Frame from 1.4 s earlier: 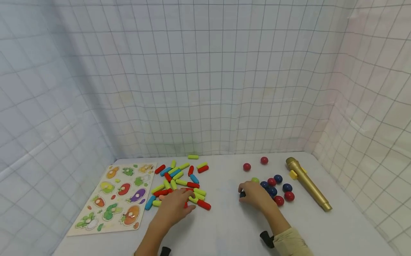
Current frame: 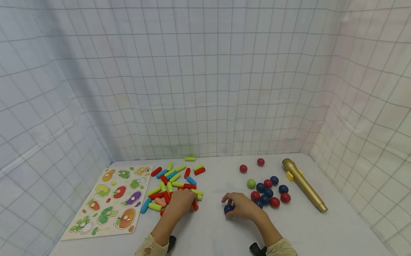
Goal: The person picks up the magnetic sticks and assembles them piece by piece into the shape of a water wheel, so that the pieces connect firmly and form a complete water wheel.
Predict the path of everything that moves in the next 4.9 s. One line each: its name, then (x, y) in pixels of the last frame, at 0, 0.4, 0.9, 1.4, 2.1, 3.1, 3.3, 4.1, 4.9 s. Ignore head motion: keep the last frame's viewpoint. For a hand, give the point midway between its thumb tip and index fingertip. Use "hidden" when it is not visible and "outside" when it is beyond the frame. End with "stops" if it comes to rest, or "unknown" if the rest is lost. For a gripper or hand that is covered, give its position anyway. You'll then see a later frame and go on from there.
dark blue magnetic ball: (229, 209) (228, 209) (225, 210) (220, 211) stops
red magnetic stick: (195, 206) (205, 204) (213, 215) (212, 222) (215, 225) (218, 226) (218, 226) (221, 228) (224, 226)
yellow-green magnetic stick: (187, 199) (187, 199) (187, 199) (187, 199) (192, 200) (209, 214) (210, 215) (208, 220) (211, 224)
left hand: (188, 206) (197, 208) (206, 218) unknown
right hand: (217, 210) (217, 211) (214, 212) (210, 215) (212, 213) (212, 212) stops

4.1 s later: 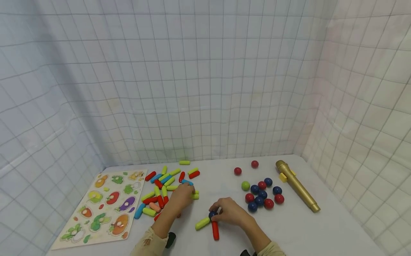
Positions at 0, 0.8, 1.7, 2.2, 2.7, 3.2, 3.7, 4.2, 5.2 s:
red magnetic stick: (216, 230) (219, 229) (224, 226) hidden hidden hidden hidden hidden (219, 210)
yellow-green magnetic stick: (202, 223) (205, 227) (210, 230) (216, 230) (218, 228) (218, 230) (219, 229) (224, 226) (224, 225)
yellow-green magnetic stick: (195, 196) (194, 208) (205, 219) (204, 225) (205, 224) (205, 228) (206, 228) (211, 230) (213, 229)
yellow-green magnetic stick: (196, 192) (196, 192) (196, 192) (196, 192) (195, 190) (199, 206) (204, 216) (202, 221) (202, 222)
red magnetic stick: hidden hidden hidden hidden hidden hidden (174, 208) (177, 208) (182, 206)
left hand: (187, 197) (187, 208) (196, 219) (188, 189) (187, 192) (194, 207) (198, 217) (186, 210) (176, 208)

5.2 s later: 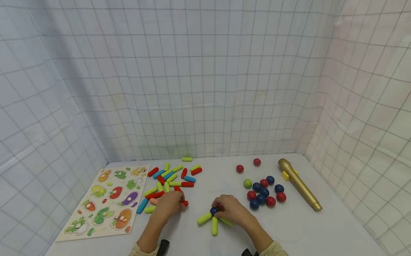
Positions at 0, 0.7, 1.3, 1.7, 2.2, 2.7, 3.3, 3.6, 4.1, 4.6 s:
red magnetic stick: (221, 207) hidden hidden hidden (216, 196) (213, 199) stops
yellow-green magnetic stick: (226, 222) hidden hidden hidden (219, 206) stops
yellow-green magnetic stick: (215, 226) (216, 225) (216, 225) (219, 225) (221, 223) (222, 221) stops
yellow-green magnetic stick: (204, 218) (205, 219) (205, 222) (207, 224) (209, 224) (211, 224) stops
red magnetic stick: (184, 203) (194, 202) (205, 211) (205, 212) (201, 216) (202, 217) stops
red magnetic stick: hidden (162, 208) (162, 208) (162, 208) (166, 205) (168, 205) (173, 205) (195, 205) (204, 208) (204, 208)
left hand: (178, 204) (188, 205) (198, 213) (197, 214) (160, 207) (160, 206) (168, 208) (188, 208) (197, 210) (197, 208)

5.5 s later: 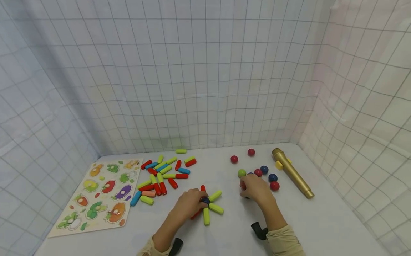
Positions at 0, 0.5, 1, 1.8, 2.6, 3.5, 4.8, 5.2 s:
red magnetic stick: (203, 190) (204, 190) (204, 190) (209, 194) (213, 197) (213, 200) (212, 208) (211, 211)
yellow-green magnetic stick: (215, 196) (213, 199) (214, 199) (210, 207) (210, 210) (209, 212) (200, 215) (198, 214)
yellow-green magnetic stick: (216, 208) (212, 211) (212, 211) (199, 215) (199, 216) (196, 216) hidden hidden
red magnetic stick: (195, 214) hidden hidden hidden hidden hidden (200, 189) (204, 190)
red magnetic stick: hidden hidden hidden (197, 187) (202, 188) (204, 189) (211, 194) (214, 196)
dark blue magnetic ball: (241, 194) (237, 194) (225, 195) (221, 213) (220, 219) (217, 223) (197, 229) (190, 226)
red magnetic ball: (243, 185) hidden hidden (243, 190) (226, 192) (224, 197) (223, 213) (220, 220)
red magnetic ball: (265, 192) (265, 192) (265, 192) (265, 192) (265, 192) (265, 192) (226, 190) (223, 192)
right hand: (233, 192) (229, 196) (217, 197) (239, 192) (221, 193) unknown

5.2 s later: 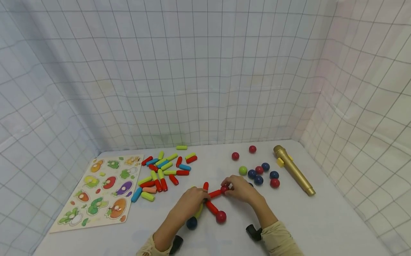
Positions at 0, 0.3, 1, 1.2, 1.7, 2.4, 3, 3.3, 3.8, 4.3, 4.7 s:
red magnetic stick: (212, 208) (211, 208) (207, 213) (206, 218) (206, 218) hidden hidden hidden hidden hidden hidden
yellow-green magnetic stick: (199, 211) (198, 212) hidden hidden hidden (191, 192) (191, 192) (191, 192) (190, 192) hidden hidden
yellow-green magnetic stick: hidden hidden (201, 187) (204, 188) (209, 191) (216, 195) (217, 195) (217, 194) (217, 194) (215, 197) (214, 199)
red magnetic stick: (205, 187) (206, 187) (212, 192) (216, 195) (216, 195) (219, 206) (217, 206) (217, 206) (216, 207) (215, 208) (214, 210)
red magnetic stick: (215, 193) (214, 194) (216, 203) (218, 208) (218, 208) (208, 216) (207, 217) (207, 217) (206, 217) (205, 216) (202, 219)
dark blue magnetic ball: (191, 223) (191, 223) hidden hidden hidden (185, 189) stops
red magnetic ball: (221, 217) (220, 217) (209, 227) (208, 232) (207, 231) hidden hidden hidden hidden hidden hidden
red magnetic ball: (225, 189) (225, 190) (228, 205) (229, 211) (229, 211) (209, 228) (208, 228) (208, 228) (208, 228) (206, 230) (202, 232)
dark blue magnetic ball: (250, 185) (245, 186) (235, 187) (231, 189) (227, 190) (227, 209) (227, 210) (226, 211) (227, 210) (226, 213) (224, 216)
dark blue magnetic ball: (258, 180) (258, 180) (258, 180) (258, 180) (258, 180) (256, 180) (254, 181) (242, 185) (224, 189) (225, 192) (224, 195)
left hand: (201, 202) (200, 200) (201, 203) (206, 204) (206, 207) (205, 209) (207, 204) (207, 205) (207, 205) (202, 198) (202, 201)
right hand: (217, 190) (229, 184) (226, 189) (221, 191) (217, 192) (244, 175) (247, 181) (234, 184) (217, 189) (217, 192) (232, 168)

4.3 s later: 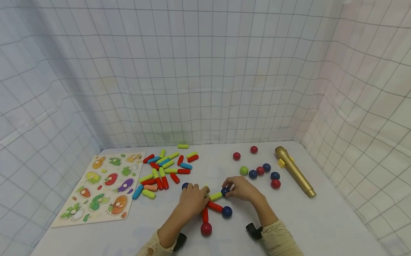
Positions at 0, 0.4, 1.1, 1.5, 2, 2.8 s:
yellow-green magnetic stick: hidden hidden (194, 189) hidden hidden (199, 196)
dark blue magnetic ball: (227, 212) (225, 215) (225, 218) (225, 219) (225, 219) (229, 221)
green magnetic ball: (244, 171) (238, 172) (227, 175) (217, 181) stops
left hand: (203, 197) (202, 200) (205, 200) (207, 201) (206, 202) (171, 181)
right hand: (218, 191) (233, 168) (220, 175) (210, 181) (207, 183) (202, 204)

